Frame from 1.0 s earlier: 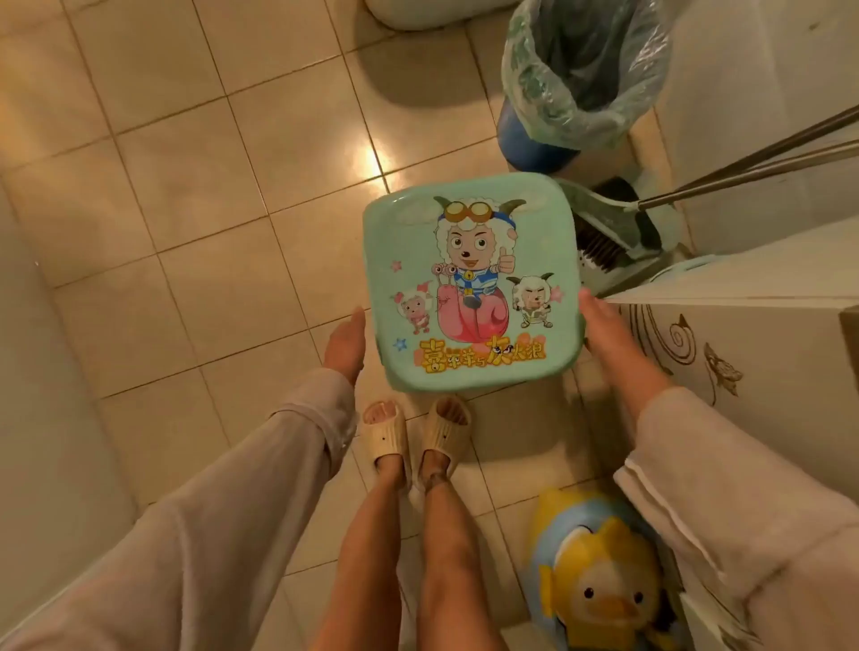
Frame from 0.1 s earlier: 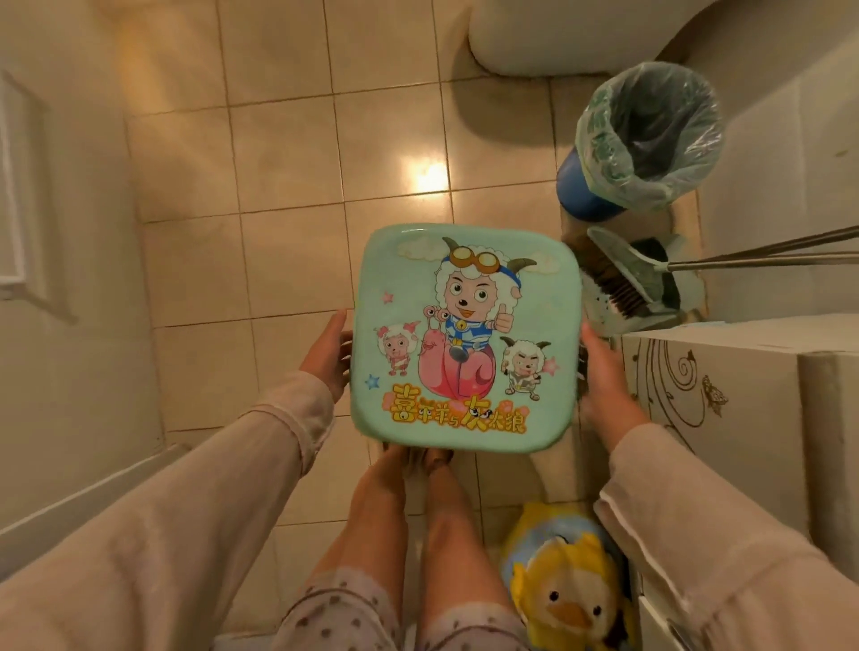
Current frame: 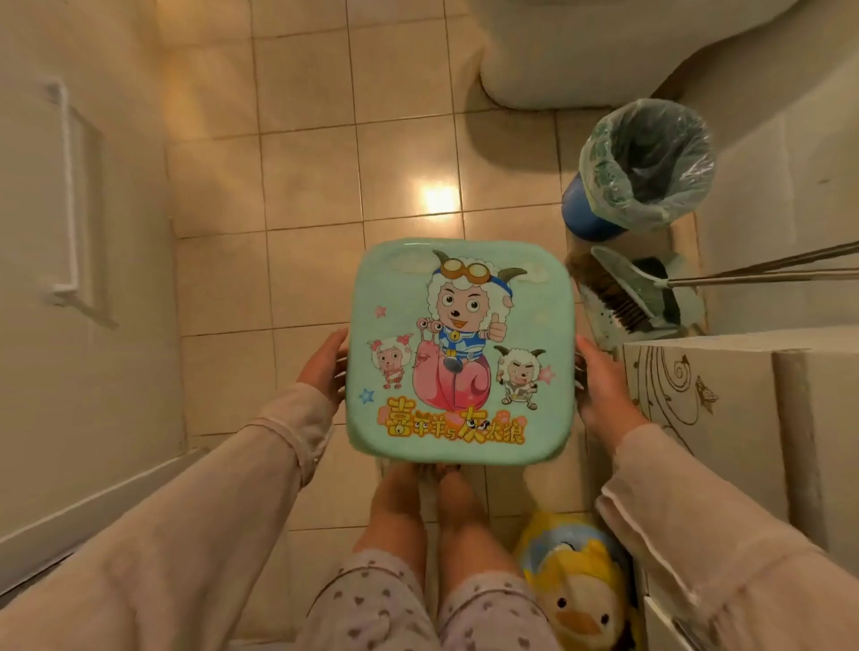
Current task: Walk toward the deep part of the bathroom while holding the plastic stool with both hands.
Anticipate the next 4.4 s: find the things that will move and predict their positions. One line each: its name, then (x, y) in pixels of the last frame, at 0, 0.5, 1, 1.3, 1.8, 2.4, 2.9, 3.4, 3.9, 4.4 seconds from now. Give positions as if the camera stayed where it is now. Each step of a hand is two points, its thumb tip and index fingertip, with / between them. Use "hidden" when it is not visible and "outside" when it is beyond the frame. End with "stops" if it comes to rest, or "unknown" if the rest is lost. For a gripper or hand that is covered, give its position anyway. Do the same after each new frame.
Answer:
mint green cartoon plastic stool: (460, 350) (276, 311) (94, 219) outside outside outside outside outside outside outside
left hand: (355, 329)/(368, 351) (151, 352)/(161, 366) outside outside outside outside outside outside outside outside
right hand: (567, 337)/(554, 346) (370, 271)/(417, 241) (171, 175)/(262, 142) outside outside outside outside outside outside outside

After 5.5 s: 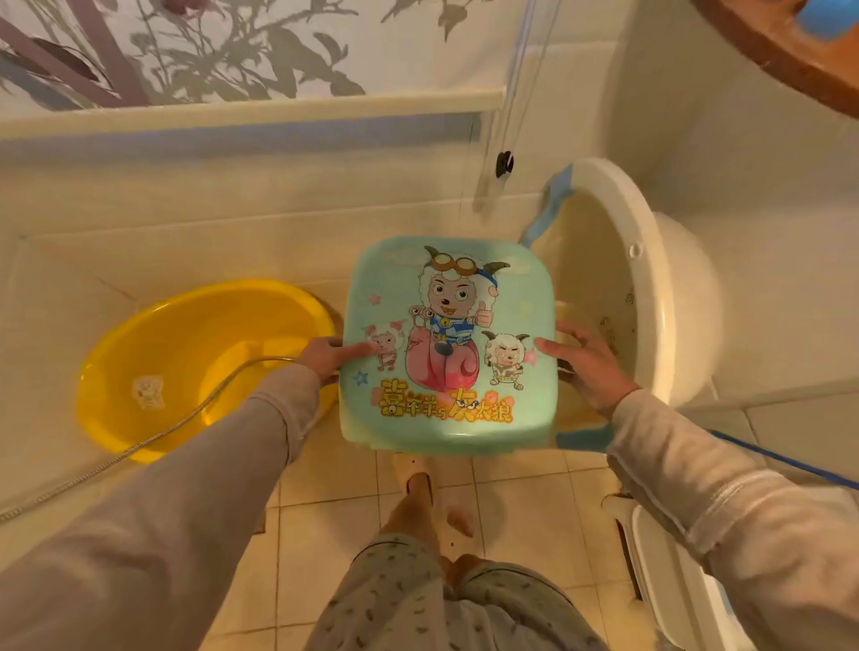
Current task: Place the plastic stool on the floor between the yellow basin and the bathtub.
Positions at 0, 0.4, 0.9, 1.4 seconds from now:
mint green cartoon plastic stool: (450, 341) (430, 285) (430, 298) (441, 306)
left hand: (378, 347)/(363, 348) (369, 281)/(359, 293) (384, 306)/(374, 311) (402, 318)/(398, 317)
right hand: (532, 347)/(539, 328) (501, 283)/(509, 273) (478, 294)/(491, 284) (481, 304)/(490, 294)

